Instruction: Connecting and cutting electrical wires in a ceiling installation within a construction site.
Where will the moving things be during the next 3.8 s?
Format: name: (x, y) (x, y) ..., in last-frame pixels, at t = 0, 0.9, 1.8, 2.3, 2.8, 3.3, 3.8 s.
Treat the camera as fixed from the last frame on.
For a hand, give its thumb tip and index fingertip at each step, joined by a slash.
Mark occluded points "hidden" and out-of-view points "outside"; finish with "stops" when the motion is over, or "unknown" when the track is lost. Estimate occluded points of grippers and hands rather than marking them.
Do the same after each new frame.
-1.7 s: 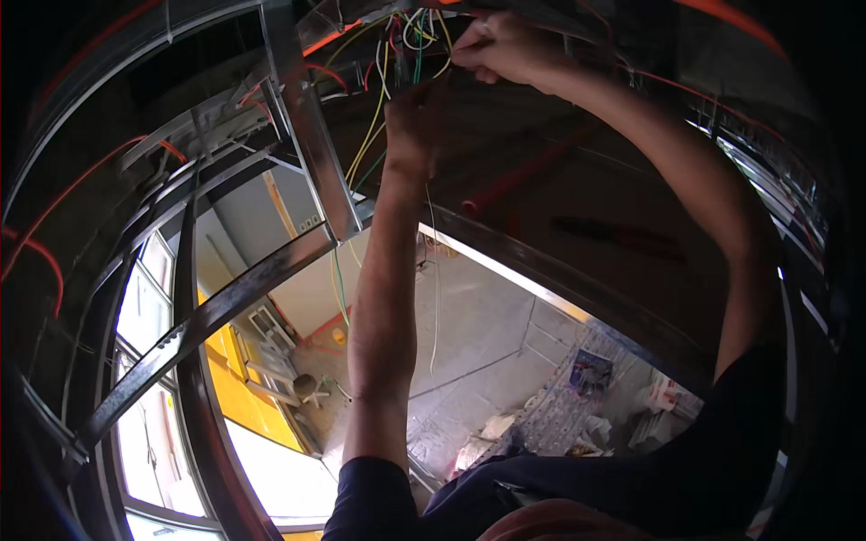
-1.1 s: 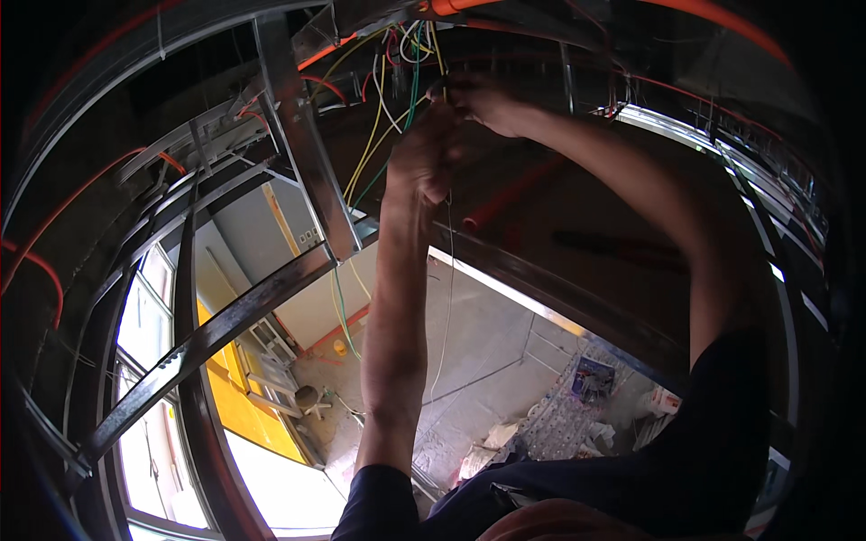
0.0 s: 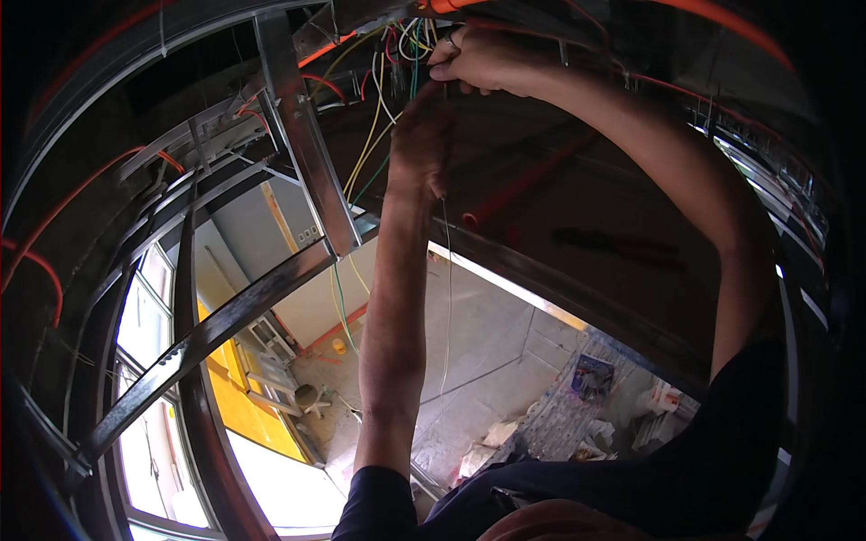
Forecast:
bundle of colored electrical wires: (413, 70) (412, 60) (409, 82) (409, 93) stops
left hand: (444, 107)/(440, 92) (442, 87)/(444, 97) (430, 113)/(436, 118) (422, 136)/(429, 141) (426, 138)/(426, 145) stops
right hand: (432, 76)/(437, 69) (453, 80)/(467, 86) (505, 190)/(497, 180) (495, 401)/(478, 396) (484, 424)/(474, 412) (348, 322)/(341, 301) (223, 325)/(212, 310)

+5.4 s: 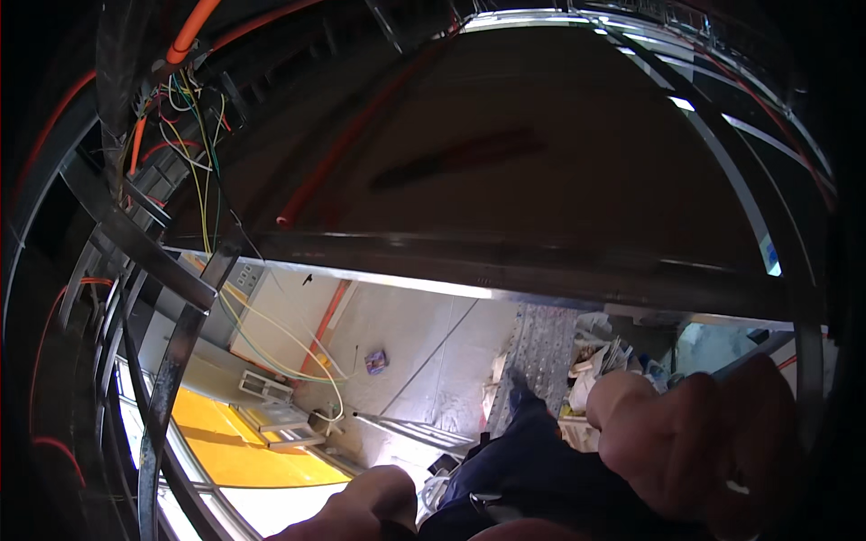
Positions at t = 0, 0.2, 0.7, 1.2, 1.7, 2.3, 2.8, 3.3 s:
left hand: outside outside outside/(307, 515) (464, 448)/(460, 455) (463, 464)/(463, 473) (449, 465)/(449, 474) (450, 461)/(449, 470) (449, 426)/(448, 417)
right hand: (738, 510)/(749, 503) (737, 486)/(737, 481) (671, 421)/(620, 456) (539, 425)/(536, 428) (548, 436)/(544, 434) (537, 434)/(537, 435) (662, 435)/(722, 305) (654, 487)/(590, 479)

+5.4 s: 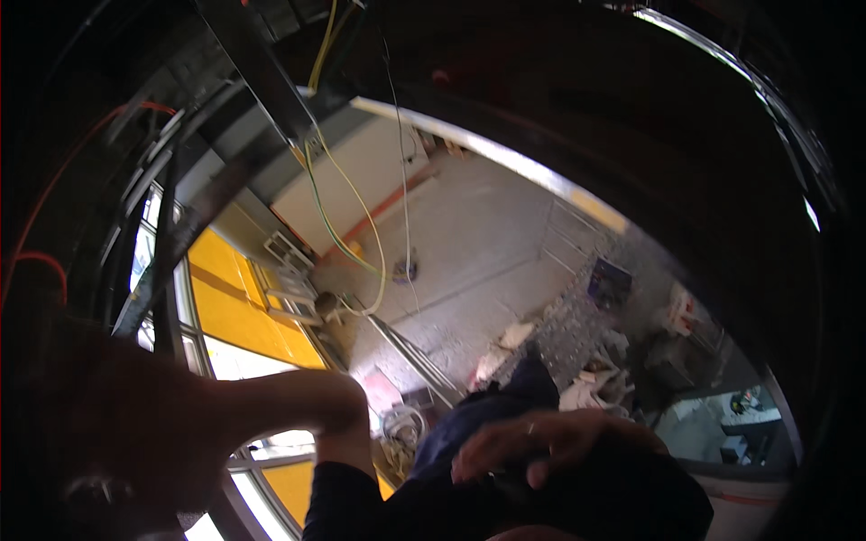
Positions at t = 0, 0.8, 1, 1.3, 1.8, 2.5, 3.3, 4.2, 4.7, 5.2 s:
bundle of colored electrical wires: (332, 30) (332, 30) (332, 30) (332, 30) (332, 30) (332, 30) (332, 30) (332, 30) outside outside
black-framed eyeglasses: (503, 484) (525, 321) (502, 314) (507, 313) (452, 284) (520, 356) hidden hidden hidden hidden
right hand: (522, 484)/(469, 464) (608, 300)/(565, 262) (570, 306)/(549, 252) (584, 302)/(568, 231) (555, 269)/(566, 227) (738, 394)/(790, 385) unknown

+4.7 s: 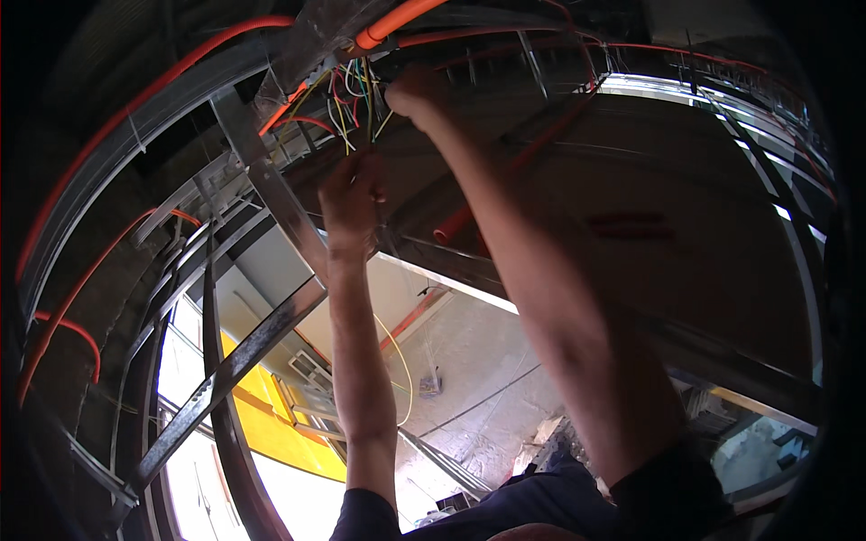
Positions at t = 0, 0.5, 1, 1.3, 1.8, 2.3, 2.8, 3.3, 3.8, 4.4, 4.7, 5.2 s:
left hand: (371, 159)/(372, 151) (340, 164)/(347, 155) (340, 165)/(348, 156) (336, 164)/(347, 155) (365, 162)/(372, 158) (335, 98)/(325, 93) (334, 109)/(333, 110) (330, 117)/(333, 116) (330, 117)/(334, 115) (335, 121)/(341, 118) stops
right hand: (396, 87)/(401, 84) (387, 96)/(391, 82) (377, 103)/(381, 96) (373, 105)/(377, 99) (399, 79)/(396, 69) (400, 84)/(397, 74) (402, 82)/(396, 72) (411, 65)/(401, 64) (405, 79)/(397, 72) (407, 81)/(398, 72) (406, 84)/(401, 79) (396, 56)/(385, 65)

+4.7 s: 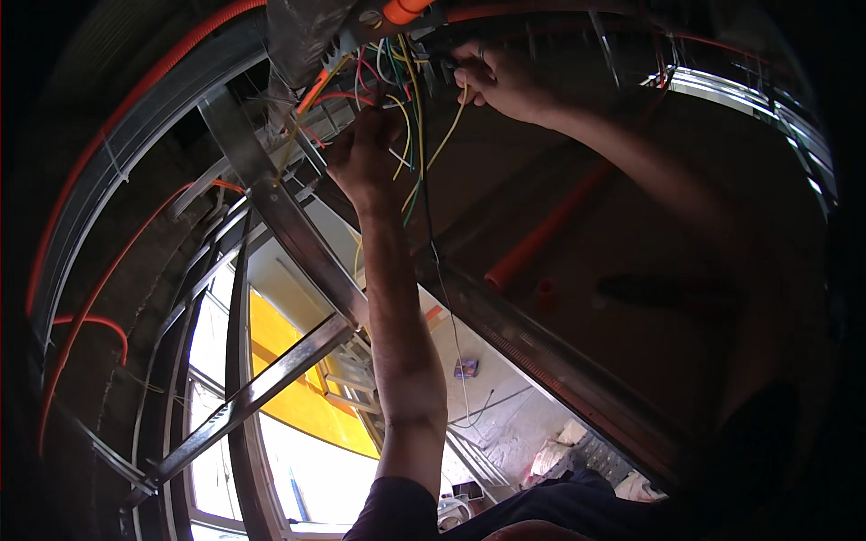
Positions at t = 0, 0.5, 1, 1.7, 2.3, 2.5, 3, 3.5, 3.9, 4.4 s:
bundle of colored electrical wires: (406, 111) (404, 104) (405, 107) (404, 111) (403, 111) (404, 125) (397, 132) (393, 139) (392, 126) (389, 89)
left hand: (372, 115)/(379, 114) (369, 118)/(380, 116) (368, 115)/(377, 111) (372, 119)/(375, 110) (369, 112)/(371, 106) (361, 110)/(368, 107) (199, 433)/(242, 325) outside (236, 444)/(235, 406) (384, 138)/(397, 128)
right hand: (460, 70)/(453, 62) (438, 41)/(422, 55) (542, 227)/(522, 236) (543, 212)/(516, 223) (492, 130)/(470, 145) (476, 90)/(464, 98) (402, 96)/(387, 101) (387, 99)/(380, 99) (377, 120)/(376, 116) (414, 119)/(404, 116)

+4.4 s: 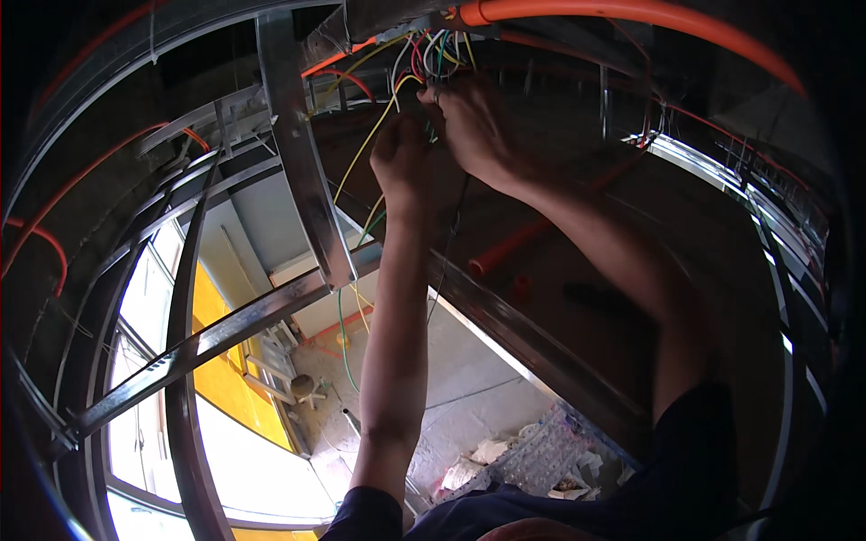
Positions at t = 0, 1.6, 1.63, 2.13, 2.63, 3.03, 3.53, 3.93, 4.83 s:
bundle of colored electrical wires: (428, 74) (428, 91) (429, 91) (425, 91) (427, 89) (425, 92) (415, 98) (415, 92) (424, 91)
left hand: (407, 116)/(419, 112) (412, 88)/(422, 95) (412, 89)/(421, 96) (411, 89)/(419, 95) (409, 91)/(421, 95) stops
right hand: (440, 108)/(432, 102) (554, 149)/(560, 143) (561, 154)/(567, 149) (610, 168)/(611, 160) (619, 178)/(622, 173) (621, 181)/(627, 177) (628, 177)/(631, 175) (609, 178)/(610, 174) (571, 207)/(572, 198)

